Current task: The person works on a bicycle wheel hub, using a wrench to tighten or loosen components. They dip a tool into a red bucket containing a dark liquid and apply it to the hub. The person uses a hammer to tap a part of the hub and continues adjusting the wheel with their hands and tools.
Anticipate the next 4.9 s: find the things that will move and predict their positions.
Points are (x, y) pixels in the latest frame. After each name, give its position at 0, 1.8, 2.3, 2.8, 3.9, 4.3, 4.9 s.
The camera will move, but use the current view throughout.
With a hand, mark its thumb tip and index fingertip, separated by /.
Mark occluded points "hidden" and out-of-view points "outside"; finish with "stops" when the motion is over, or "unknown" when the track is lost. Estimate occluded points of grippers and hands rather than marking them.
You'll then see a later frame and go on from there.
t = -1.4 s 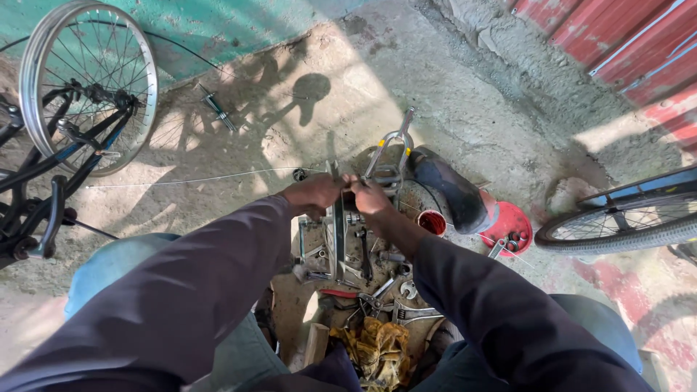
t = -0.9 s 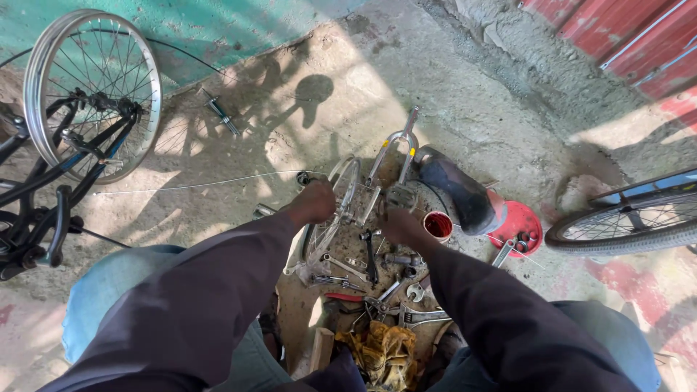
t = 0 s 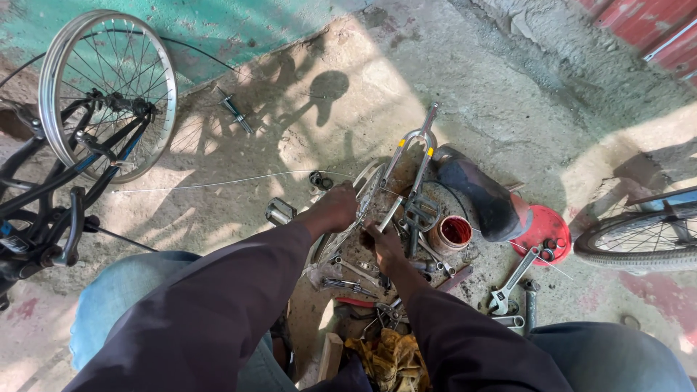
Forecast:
small spoked wheel with cranks and pedals: (351, 216) (342, 190) (342, 202) (347, 191) stops
left hand: (356, 208)/(347, 198) (314, 176)/(319, 166) (313, 203)/(309, 185) (320, 163)/(330, 155) (319, 181)/(323, 169) (317, 201)/(320, 178) (319, 196)/(325, 168)
right hand: (364, 220)/(365, 228) (372, 259)/(368, 256) (383, 202)/(388, 197) (360, 200)/(362, 191) (365, 200)/(370, 190) (354, 211)/(363, 190) (356, 204)/(365, 187)

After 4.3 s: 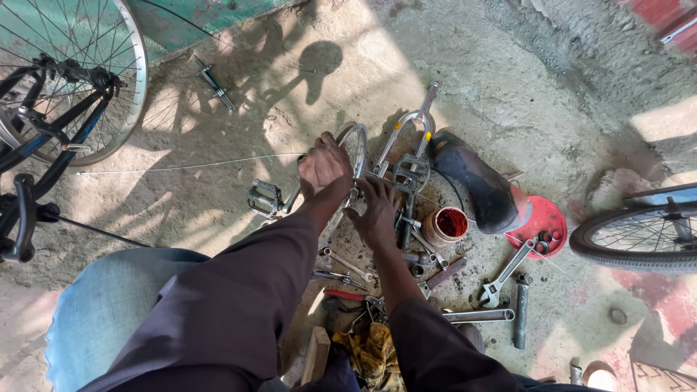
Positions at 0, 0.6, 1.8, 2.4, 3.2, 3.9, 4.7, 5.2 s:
left hand: (307, 191)/(310, 165) (309, 186)/(315, 155) (317, 154)/(332, 145) (308, 153)/(324, 144) (351, 145)/(347, 140) (345, 145)/(332, 143) (290, 171)/(286, 159) (320, 158)/(328, 143)
right hand: (346, 206)/(357, 182) (349, 198)/(359, 180) (437, 275)/(430, 278) (414, 268)/(423, 266) (387, 246)/(399, 244) (391, 258)/(404, 264) (384, 248)/(384, 248) (388, 211)/(390, 207)

